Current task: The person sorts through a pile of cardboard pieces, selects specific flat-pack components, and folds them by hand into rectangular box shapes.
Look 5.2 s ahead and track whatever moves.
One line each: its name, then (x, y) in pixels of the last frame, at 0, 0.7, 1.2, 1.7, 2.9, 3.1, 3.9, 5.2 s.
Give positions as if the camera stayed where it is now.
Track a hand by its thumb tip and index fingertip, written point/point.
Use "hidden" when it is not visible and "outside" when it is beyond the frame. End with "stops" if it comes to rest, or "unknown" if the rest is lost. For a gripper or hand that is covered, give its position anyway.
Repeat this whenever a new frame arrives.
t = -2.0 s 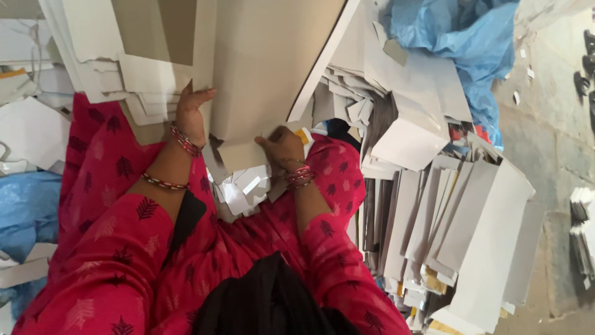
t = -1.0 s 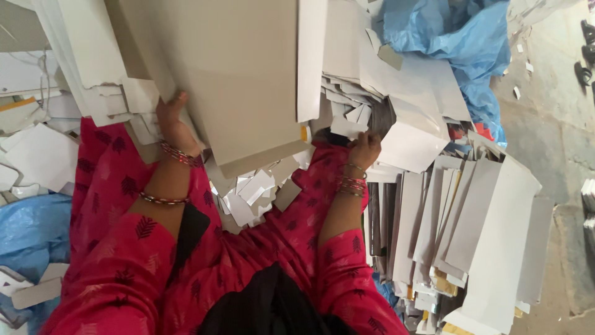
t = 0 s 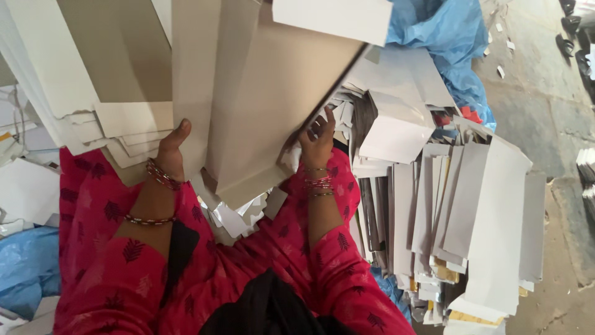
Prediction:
white glossy cardboard box blank: (270, 93) (290, 104) (315, 91) (252, 109) (273, 114) (284, 97) (295, 80) (341, 206)
left hand: (186, 122)/(203, 116) (191, 109)/(191, 134) (175, 105)/(193, 117) (185, 122)/(215, 109) (193, 132)/(189, 116) (183, 131)/(172, 105) (263, 178)/(272, 161) (240, 168)/(241, 142)
right hand: (303, 133)/(324, 114) (337, 135)/(335, 132) (346, 138)/(341, 139) (343, 139)/(337, 131) (311, 150)/(323, 125) (289, 161)/(311, 128) (316, 147)/(326, 136) (416, 253)/(417, 242)

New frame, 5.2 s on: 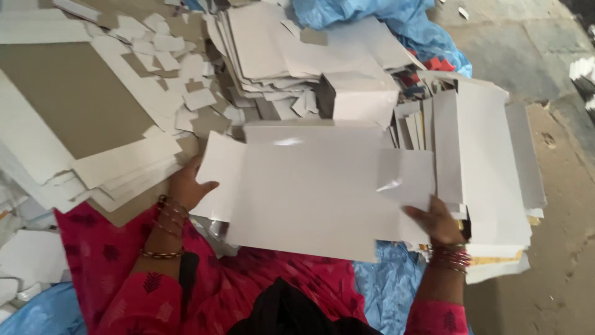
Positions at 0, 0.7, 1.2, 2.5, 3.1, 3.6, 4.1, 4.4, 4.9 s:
white glossy cardboard box blank: (311, 189) (461, 98) (496, 147) (465, 155) stops
cream cardboard box blank marked C123: (74, 98) (74, 98) (74, 98) (74, 98) (116, 64) (195, 89) (191, 90) (200, 100) (199, 115)
left hand: (219, 183)/(212, 158) (188, 153)/(193, 143) (198, 165)/(194, 147) (174, 151)/(166, 136) (180, 154)/(184, 149) (186, 150)/(186, 146) (184, 157)/(185, 149) (192, 163)/(189, 150) (190, 170)/(199, 176)
right hand: (407, 208)/(406, 198) (472, 193)/(481, 185) (481, 219)/(494, 216) (157, 137)/(129, 138) (181, 113)/(187, 104) (223, 162)/(221, 165) (275, 123)/(253, 118) (256, 127)/(247, 130) (252, 142)/(237, 139)

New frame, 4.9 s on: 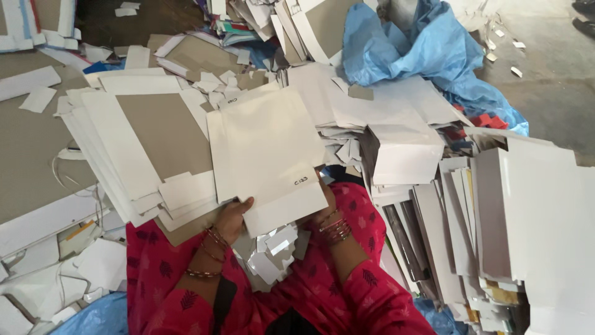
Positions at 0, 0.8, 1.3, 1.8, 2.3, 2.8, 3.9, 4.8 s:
cream cardboard box blank marked C123: (267, 154) (262, 127) (276, 134) (274, 131) (286, 132) (273, 128) (302, 147) (285, 144)
left hand: (252, 200)/(258, 206) (259, 196)/(256, 188) (245, 194)/(238, 176) (244, 196)/(233, 169) (250, 202)/(243, 179) (244, 198)/(236, 175) (267, 207)/(265, 188) (199, 176)/(215, 169)
right hand: (309, 181)/(296, 177) (323, 165)/(311, 167) (326, 165)/(325, 161) (346, 166)/(331, 157) (352, 174)/(320, 165) (319, 176)/(299, 169) (361, 168)/(363, 161) (337, 172)/(339, 162)

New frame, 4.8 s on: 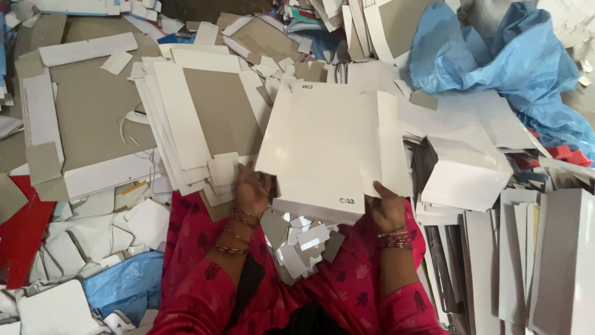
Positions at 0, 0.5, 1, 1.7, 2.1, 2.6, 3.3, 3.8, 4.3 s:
cream cardboard box blank marked C123: (327, 147) (332, 146) (301, 160) (311, 164) (327, 160) (331, 174) (366, 145) (338, 151) (328, 152)
left hand: (242, 165)/(257, 160) (271, 175)/(262, 151) (286, 192)/(293, 160) (283, 178)/(276, 169) (289, 193)/(283, 163) (284, 193)/(300, 193) (314, 201)/(312, 184) (273, 173)/(276, 172) (248, 169)/(271, 169)
right hand: (378, 183)/(381, 173) (380, 183)/(389, 173) (328, 205)/(322, 175) (332, 203)/(345, 174) (347, 190)/(340, 184) (358, 188)/(357, 180) (374, 178)/(366, 177) (376, 183)/(363, 172) (387, 178)/(373, 172)

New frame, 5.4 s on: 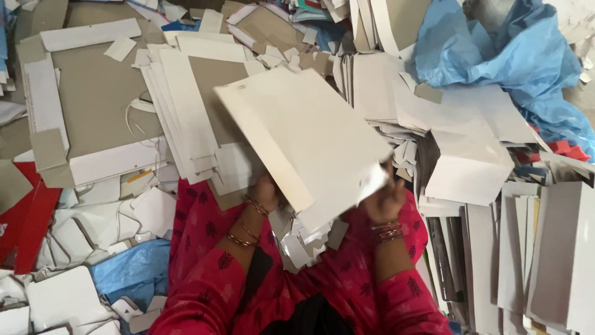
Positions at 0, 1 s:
right hand: (401, 184)/(375, 163) (346, 175)/(344, 181)

